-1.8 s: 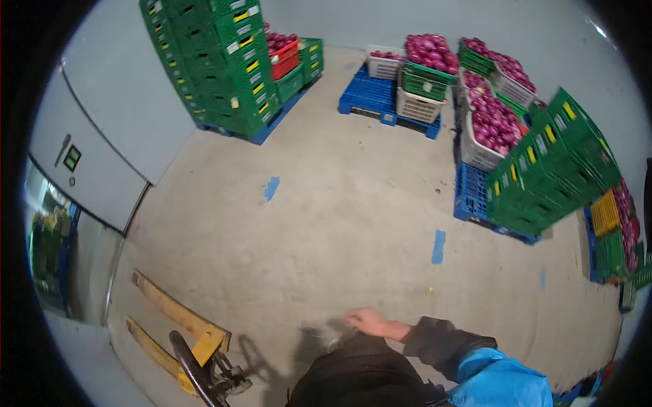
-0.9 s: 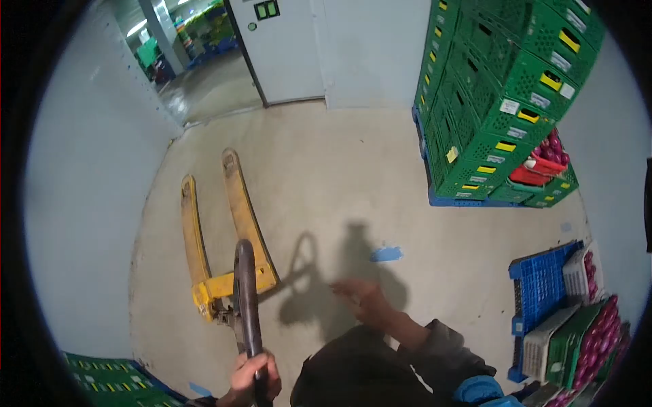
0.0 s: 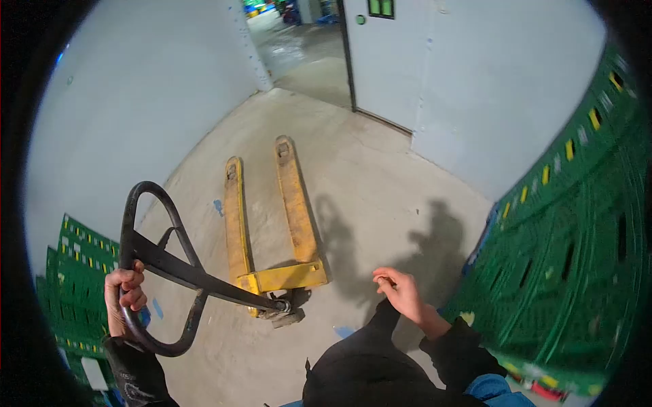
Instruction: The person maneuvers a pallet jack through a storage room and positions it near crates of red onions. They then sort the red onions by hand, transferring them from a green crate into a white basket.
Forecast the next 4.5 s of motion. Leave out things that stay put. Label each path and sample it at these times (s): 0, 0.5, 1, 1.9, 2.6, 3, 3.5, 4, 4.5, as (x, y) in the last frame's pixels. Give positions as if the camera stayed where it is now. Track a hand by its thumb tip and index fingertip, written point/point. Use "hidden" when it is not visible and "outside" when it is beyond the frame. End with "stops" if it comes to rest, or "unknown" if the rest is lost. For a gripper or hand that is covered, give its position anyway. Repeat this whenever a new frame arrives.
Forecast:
yellow pallet jack with black handle: (277, 280) (208, 239) (151, 244) (152, 262) (155, 222) (182, 175) (186, 175) (191, 227) (171, 256)
left hand: (126, 271)/(134, 265) (123, 286)/(126, 283) (140, 330)/(110, 315) (101, 258)/(103, 263) (120, 188)/(121, 194) (150, 140)/(150, 147) (182, 117)/(178, 123) (160, 191)/(156, 195) (158, 282)/(152, 284)
right hand: (381, 281)/(376, 273) (238, 207)/(233, 196) (109, 197)/(113, 208) (154, 357)/(155, 347) (138, 316)/(142, 299) (150, 279)/(153, 259) (237, 193)/(234, 189) (342, 227)/(349, 230) (269, 352)/(266, 351)

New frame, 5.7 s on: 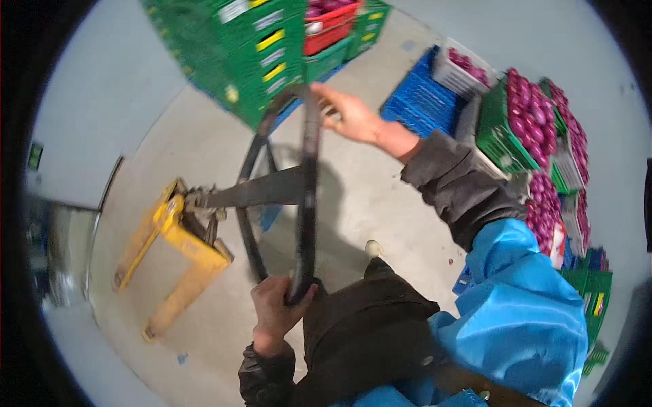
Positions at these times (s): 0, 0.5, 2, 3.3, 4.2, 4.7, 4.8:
yellow pallet jack with black handle: (185, 228) (309, 165) (529, 166) (426, 166) (389, 123) (385, 135) (391, 141)
left hand: (309, 288)/(292, 294) (319, 135)/(314, 135) (540, 199)/(538, 195) (405, 283)/(406, 278) (285, 248)/(289, 241) (275, 312)/(280, 302) (278, 319)/(284, 308)
right hand: (321, 120)/(310, 99) (431, 200)/(426, 195) (555, 164)/(550, 160) (604, 204)/(601, 206) (636, 194)/(634, 203) (620, 256)/(616, 280) (613, 274)/(609, 295)

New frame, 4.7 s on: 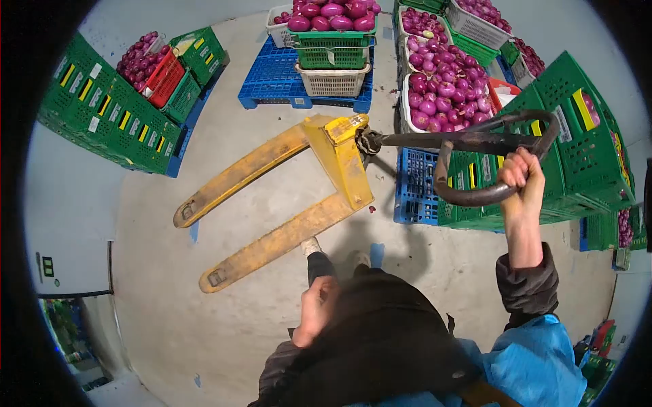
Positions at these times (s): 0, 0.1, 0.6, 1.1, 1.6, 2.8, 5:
yellow pallet jack with black handle: (338, 153) (345, 156) (320, 171) (286, 154) (259, 151) (241, 104) hidden
left hand: (335, 289)/(333, 282) (339, 292)/(338, 284) (319, 305)/(319, 297) (286, 330)/(287, 324) (243, 326)/(246, 321) (210, 242)/(213, 240) unknown
right hand: (524, 147)/(528, 163) (522, 161)/(526, 174) (491, 183)/(492, 189) (517, 158)/(512, 167) (470, 158)/(468, 176) outside unknown

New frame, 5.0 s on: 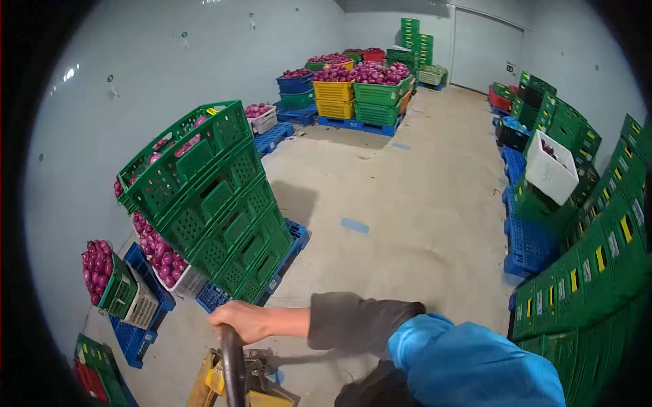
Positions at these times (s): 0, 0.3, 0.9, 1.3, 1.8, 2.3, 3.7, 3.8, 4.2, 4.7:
yellow pallet jack with black handle: hidden (260, 352) (265, 381) (207, 371) (139, 120) (134, 142) hidden hidden hidden hidden

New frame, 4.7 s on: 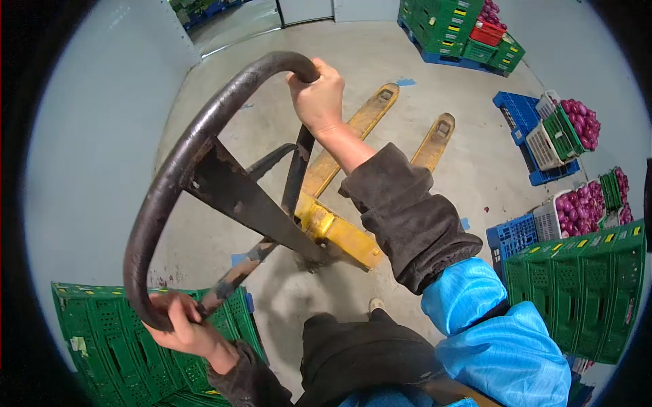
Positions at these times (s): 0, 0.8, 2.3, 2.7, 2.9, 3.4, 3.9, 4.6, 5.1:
yellow pallet jack with black handle: (331, 230) (151, 153) (180, 50) (198, 31) (200, 22) (211, 18) (236, 17) outside (382, 9)
left hand: (171, 296)/(158, 292) (108, 140)/(102, 136) (175, 24)/(176, 24) (220, 4)/(222, 3) (226, 1)/(226, 1) outside outside outside outside
right hand: (288, 77)/(298, 76) (194, 48)/(199, 49) (183, 29)/(184, 29) (172, 40)/(176, 37) (176, 37)/(176, 37) (191, 29)/(191, 29) (223, 22)/(225, 20) (304, 7)/(308, 6) (389, 5)/(393, 4)

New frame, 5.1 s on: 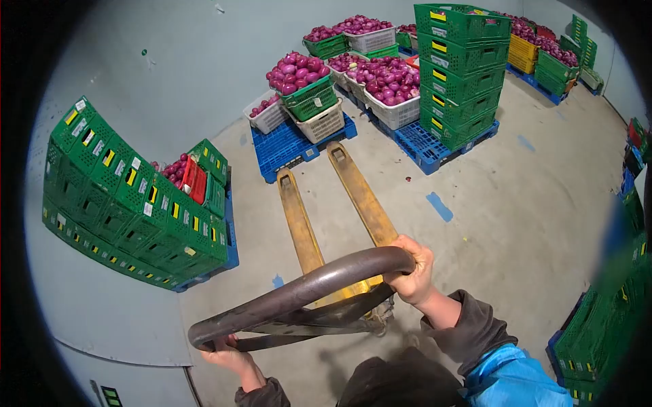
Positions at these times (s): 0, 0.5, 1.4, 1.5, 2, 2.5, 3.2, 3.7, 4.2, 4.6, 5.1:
yellow pallet jack with black handle: (351, 290) (296, 206) (291, 113) (290, 109) (271, 98) (274, 108) (273, 87) (285, 120) (295, 145) (285, 135) (283, 137)
left hand: (208, 327)/(210, 331) (205, 223)/(200, 226) (221, 118)/(217, 117) (221, 115)/(217, 114) (224, 99)/(221, 98) (226, 95)/(224, 96) (227, 134)/(221, 138) (253, 236)/(250, 233) (318, 299)/(313, 300) (295, 260)/(292, 259) (299, 266)/(298, 266)
right hand: (383, 269)/(383, 259) (336, 168)/(336, 163) (294, 74)/(294, 72) (291, 72)/(291, 69) (284, 63)/(284, 61) (280, 59)/(283, 53) (287, 101)/(292, 93) (326, 192)/(324, 189) (374, 276)/(373, 273) (336, 239)/(344, 236) (337, 240)/(344, 236)

